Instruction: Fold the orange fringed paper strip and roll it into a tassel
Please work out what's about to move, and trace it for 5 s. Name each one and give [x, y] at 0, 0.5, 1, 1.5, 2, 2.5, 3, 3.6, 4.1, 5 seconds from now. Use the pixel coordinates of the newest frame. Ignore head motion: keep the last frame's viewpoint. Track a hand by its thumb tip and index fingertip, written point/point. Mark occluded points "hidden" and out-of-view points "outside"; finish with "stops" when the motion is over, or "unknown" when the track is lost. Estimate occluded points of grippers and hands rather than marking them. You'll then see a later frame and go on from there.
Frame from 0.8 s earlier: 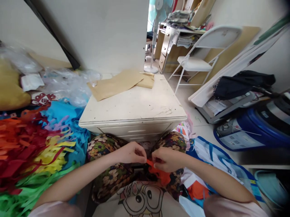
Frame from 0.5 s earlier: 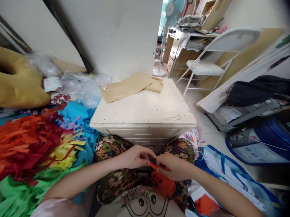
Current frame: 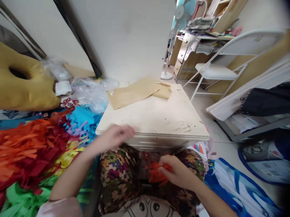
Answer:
orange fringed paper strip: [157, 172] [150, 154] [152, 148] [152, 160] [174, 187] [184, 208] [201, 203] outside [192, 204] [189, 194]
left hand: [125, 127]/[128, 132] [104, 93]/[102, 95] [103, 95]/[102, 94] [118, 98]/[117, 93] [165, 163]/[161, 157] [172, 183]/[165, 170] [175, 184]/[170, 176] [177, 184]/[179, 176] [172, 170]/[174, 166] [166, 171]/[169, 173]
right hand: [159, 167]/[160, 173] [152, 157]/[154, 160] [156, 141]/[156, 143] [163, 145]/[163, 148] [167, 165]/[174, 172] [171, 178]/[178, 191] [178, 182]/[178, 188] [180, 186]/[181, 184] [182, 174]/[179, 171] [178, 178]/[178, 183]

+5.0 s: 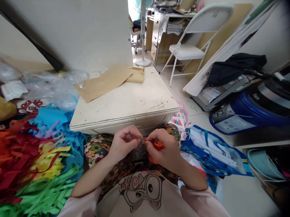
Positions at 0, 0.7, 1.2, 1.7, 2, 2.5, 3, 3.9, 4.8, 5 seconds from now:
orange fringed paper strip: [157, 149] [160, 156] [166, 157] [164, 155] [163, 141] [164, 144] [159, 143] [155, 136] [145, 148] [143, 147]
left hand: [140, 139]/[140, 138] [144, 139]/[147, 135] [146, 137]/[146, 131] [149, 138]/[149, 136] [148, 137]/[149, 132] [146, 141]/[148, 135] [147, 137]/[148, 137] [139, 130]/[142, 129] [145, 126]/[148, 127] [142, 123]/[144, 125]
right hand: [148, 140]/[148, 144] [148, 137]/[150, 139] [151, 136]/[153, 141] [150, 140]/[154, 136] [155, 137]/[155, 138] [156, 139]/[156, 143] [149, 139]/[149, 138] [150, 134]/[151, 135] [147, 130]/[147, 134] [142, 133]/[142, 135]

